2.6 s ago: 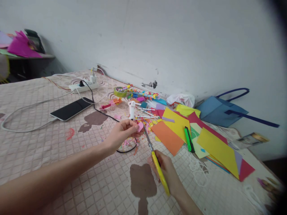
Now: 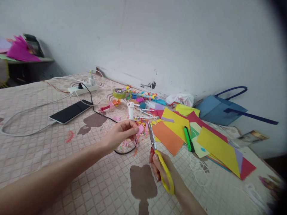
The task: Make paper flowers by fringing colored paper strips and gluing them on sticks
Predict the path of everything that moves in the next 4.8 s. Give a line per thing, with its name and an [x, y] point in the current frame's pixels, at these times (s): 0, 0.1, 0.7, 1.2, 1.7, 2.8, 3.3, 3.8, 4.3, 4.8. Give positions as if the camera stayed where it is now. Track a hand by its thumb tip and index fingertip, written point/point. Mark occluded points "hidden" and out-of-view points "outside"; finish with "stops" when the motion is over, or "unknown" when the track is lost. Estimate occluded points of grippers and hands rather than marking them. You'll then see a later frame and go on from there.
scissors with yellow and red handles: [155, 151] [155, 151] [152, 154] [151, 155] [151, 154] [164, 145] [164, 146] [158, 150] [152, 155] [151, 155]
small pink paper piece: [140, 130] [141, 130] [139, 128] [139, 128] [138, 129] [148, 156] [149, 156] [145, 147] [139, 130] [138, 130]
left hand: [140, 129]/[137, 132] [140, 130]/[138, 132] [140, 130]/[136, 131] [140, 131]/[136, 131] [140, 130]/[136, 131] [148, 155]/[151, 153] [151, 158]/[148, 159] [147, 146]/[142, 149] [140, 130]/[137, 132] [139, 129]/[137, 133]
right hand: [152, 155]/[151, 163] [152, 155]/[150, 163] [147, 158]/[150, 167] [146, 159]/[152, 167] [144, 160]/[152, 168] [151, 155]/[154, 153] [151, 153]/[154, 154] unknown

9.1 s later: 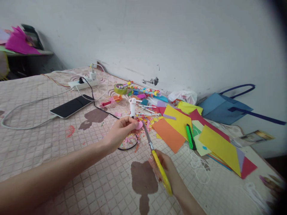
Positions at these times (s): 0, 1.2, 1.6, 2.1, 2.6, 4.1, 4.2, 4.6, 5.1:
scissors with yellow and red handles: [153, 152] [153, 153] [153, 153] [153, 152] [152, 152] [164, 145] [164, 145] [160, 149] [155, 152]
small pink paper piece: [139, 125] [140, 126] [140, 127] [140, 126] [140, 126] [148, 156] [149, 156] [145, 135] [141, 126]
left hand: [140, 124]/[137, 126] [142, 126]/[139, 129] [142, 126]/[139, 129] [142, 126]/[140, 129] [142, 126]/[139, 129] [149, 153]/[150, 149] [150, 153]/[150, 149] [146, 135]/[143, 137] [142, 125]/[139, 128]
right hand: [147, 156]/[153, 165] [146, 157]/[153, 165] [146, 157]/[153, 164] [146, 157]/[153, 165] [146, 156]/[153, 165] [151, 152]/[155, 153] [151, 152]/[155, 152] [152, 151]/[156, 158] [148, 156]/[153, 162]

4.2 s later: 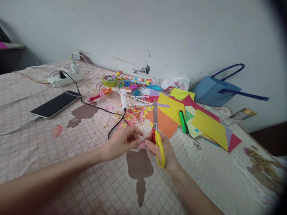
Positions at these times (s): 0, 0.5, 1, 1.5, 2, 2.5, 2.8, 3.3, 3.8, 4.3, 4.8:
scissors with yellow and red handles: [157, 133] [152, 136] [148, 140] stops
small pink paper piece: [142, 145] [136, 125] [131, 116] [131, 117] [131, 117] [131, 117] [131, 117] [131, 117] [129, 116] stops
left hand: [142, 142]/[143, 138] [137, 124]/[134, 128] [132, 115]/[128, 118] [132, 116]/[128, 119] [132, 117]/[129, 119] [132, 116]/[129, 119] [132, 117]/[129, 119] [132, 117]/[130, 120] [131, 116]/[129, 119] [130, 114]/[128, 117] [128, 112]/[126, 117]
right hand: [144, 140]/[148, 140] [144, 140]/[149, 146] [142, 145]/[147, 150] [142, 145]/[148, 150] stops

